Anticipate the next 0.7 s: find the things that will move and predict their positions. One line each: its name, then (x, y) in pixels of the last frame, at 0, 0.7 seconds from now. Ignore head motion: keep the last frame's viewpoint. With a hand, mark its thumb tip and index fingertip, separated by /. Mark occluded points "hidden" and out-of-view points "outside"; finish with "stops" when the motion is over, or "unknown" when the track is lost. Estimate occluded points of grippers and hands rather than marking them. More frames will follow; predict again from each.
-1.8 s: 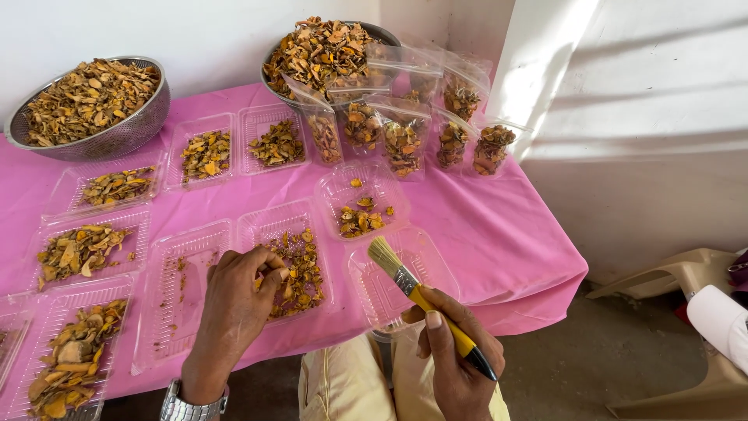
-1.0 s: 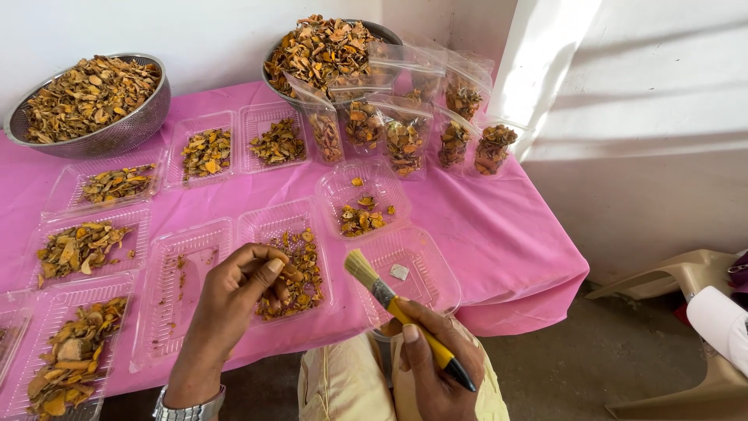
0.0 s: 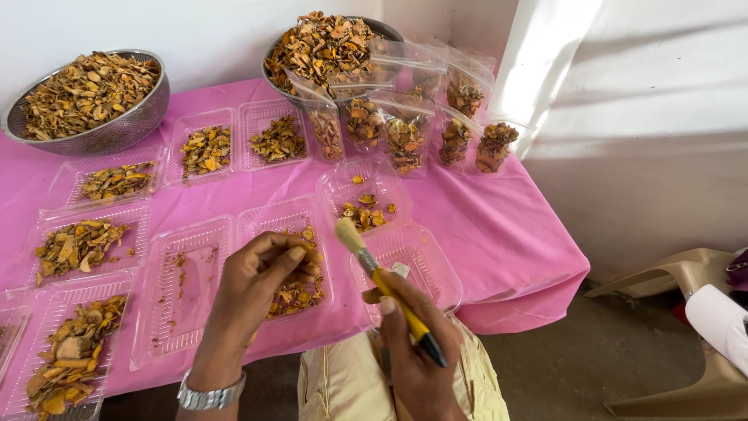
yellow-handled paintbrush: (389, 290) (450, 292)
small dried turmeric slice: (309, 250) (346, 209)
left hand: (301, 255)/(309, 248) (340, 207)/(349, 202)
right hand: (386, 309)/(385, 275) (453, 303)/(448, 277)

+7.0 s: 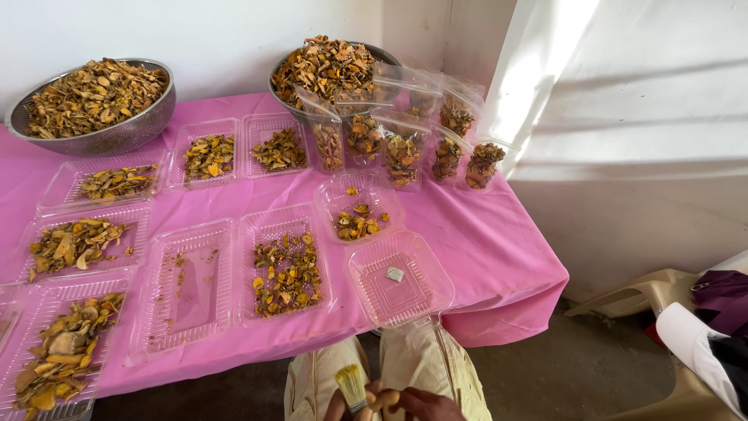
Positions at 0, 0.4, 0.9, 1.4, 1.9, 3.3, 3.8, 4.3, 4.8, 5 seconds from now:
yellow-handled paintbrush: (359, 406) (377, 396) (482, 361) (455, 348) (434, 343) (440, 313) (438, 310) (414, 309) (389, 299) (389, 296)
left hand: (365, 407)/(374, 397) (381, 395)/(386, 380) (258, 276)/(272, 248) (271, 261)/(289, 245) (314, 270)/(304, 236) (281, 268)/(294, 268) (310, 283)/(314, 275) (267, 277)/(275, 260) (261, 279)/(269, 257) (249, 272)/(261, 251)
right hand: outside/(388, 404) outside/(404, 400) (511, 416)/(496, 393) (473, 377)/(461, 374) (447, 372)/(437, 359) (447, 333)/(442, 315) (442, 327)/(433, 314) (419, 330)/(414, 305) (391, 321)/(386, 289) (389, 316)/(384, 283)

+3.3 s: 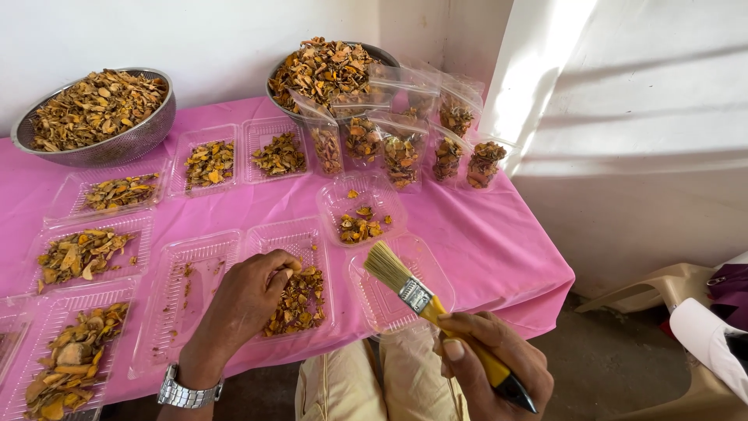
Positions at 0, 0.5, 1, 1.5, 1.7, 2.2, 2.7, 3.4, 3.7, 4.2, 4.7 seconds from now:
yellow-handled paintbrush: (442, 320) (441, 317) (416, 316) (391, 306) (390, 303) (288, 254) (282, 289) (312, 244) (302, 253) (282, 259) (275, 267)
left hand: (285, 274)/(298, 273) (314, 287)/(319, 278) (271, 283)/(279, 265) (266, 284)/(273, 262) (253, 278)/(264, 256) (274, 358)/(258, 329) (261, 350)/(261, 323) stops
right hand: (449, 341)/(444, 322) (444, 334)/(436, 320) (422, 337)/(416, 311) (393, 328)/(387, 295) (391, 323)/(385, 289) (288, 266)/(271, 250) (283, 300)/(268, 288) (300, 252)/(303, 250) (292, 259)/(292, 260) (287, 265)/(271, 263) (279, 273)/(259, 267)

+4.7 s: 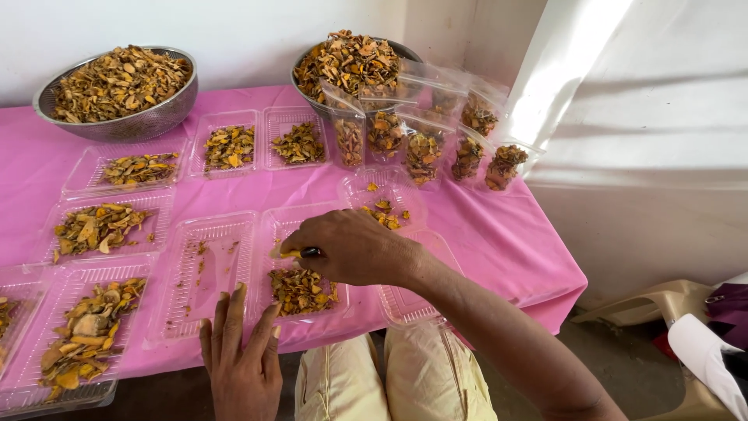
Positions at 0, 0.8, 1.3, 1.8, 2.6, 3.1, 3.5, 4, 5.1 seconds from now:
yellow-handled paintbrush: (298, 253) (406, 281) (401, 295) (351, 307) (362, 293) (365, 298) (368, 292) (352, 294) (477, 290)
small dried turmeric slice: hidden hidden (301, 260) (292, 246) (289, 249) (295, 252) (290, 259) (283, 263) hidden
left hand: (275, 332)/(276, 304) (308, 279)/(314, 258) (304, 262)/(307, 250) (288, 257)/(293, 239) (288, 260)/(296, 249) (292, 263)/(296, 254) (292, 270)/(291, 251) (289, 275)/(294, 255) (320, 282)/(328, 256)
right hand: (302, 259)/(281, 252) (405, 302)/(400, 272) (399, 315)/(394, 286) (352, 317)/(346, 302) (366, 307)/(359, 284) (369, 309)/(363, 292) (373, 304)/(365, 283) (357, 308)/(352, 287) (485, 304)/(479, 282)

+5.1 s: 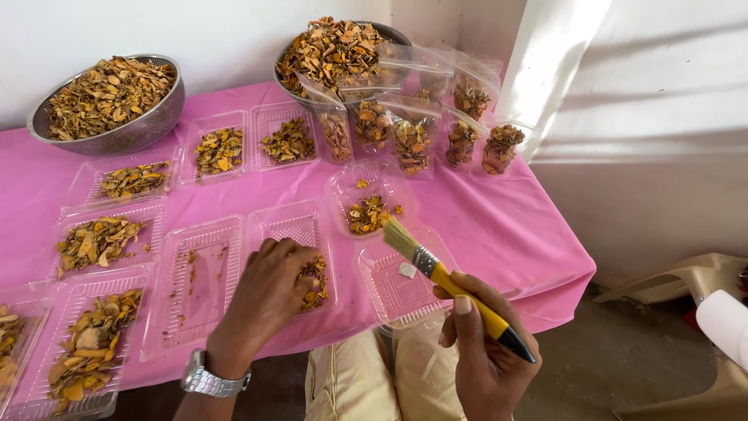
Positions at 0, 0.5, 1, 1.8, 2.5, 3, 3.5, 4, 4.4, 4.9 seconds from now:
yellow-handled paintbrush: (456, 287) (423, 288) (358, 305) (443, 285) (415, 292) (331, 296) (326, 300) (342, 293) (323, 300) (414, 280)
small dried turmeric slice: hidden (311, 265) (297, 246) hidden hidden hidden hidden hidden hidden hidden
small dried turmeric slice: hidden hidden hidden hidden (287, 257) (276, 261) (274, 264) (285, 264) (277, 265) (320, 222)
left hand: (310, 283)/(317, 256) (309, 268)/(308, 266) (291, 254)/(298, 250) (280, 296)/(292, 260) (292, 269)/(293, 251) (284, 267)/(298, 254) (282, 275)/(296, 258) (289, 275)/(299, 260) (280, 269)/(298, 261) (323, 233)/(331, 232)
right hand: (464, 301)/(459, 278) (433, 302)/(426, 279) (363, 321)/(357, 299) (451, 298)/(447, 276) (423, 306)/(417, 283) (334, 313)/(329, 286) (331, 315)/(324, 292) (346, 308)/(342, 283) (325, 316)/(319, 294) (419, 298)/(418, 272)

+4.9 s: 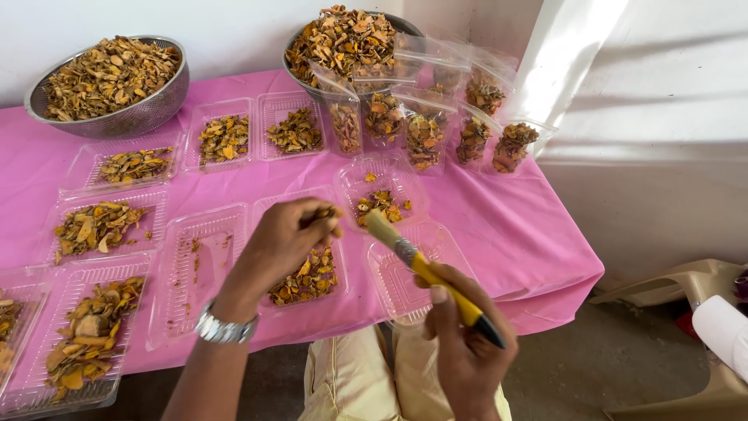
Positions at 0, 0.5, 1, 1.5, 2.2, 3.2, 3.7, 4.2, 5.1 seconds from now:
yellow-handled paintbrush: (432, 276) (472, 275) (431, 283) (355, 298) (477, 282) (394, 292) (349, 300) (481, 280) (460, 285)
left hand: (335, 225)/(342, 224) (344, 210)/(339, 225) (296, 267)/(301, 272) (295, 260)/(302, 255) (351, 209)/(347, 226) (300, 251)/(301, 246) (293, 256)/(298, 247) (362, 193)/(360, 189) (271, 296)/(286, 252)
right hand: (437, 294)/(436, 268) (481, 291)/(477, 267) (438, 301)/(433, 274) (357, 316)/(355, 290) (480, 301)/(480, 275) (397, 309)/(396, 286) (353, 319)/(353, 292) (490, 297)/(487, 273) (470, 302)/(467, 278)

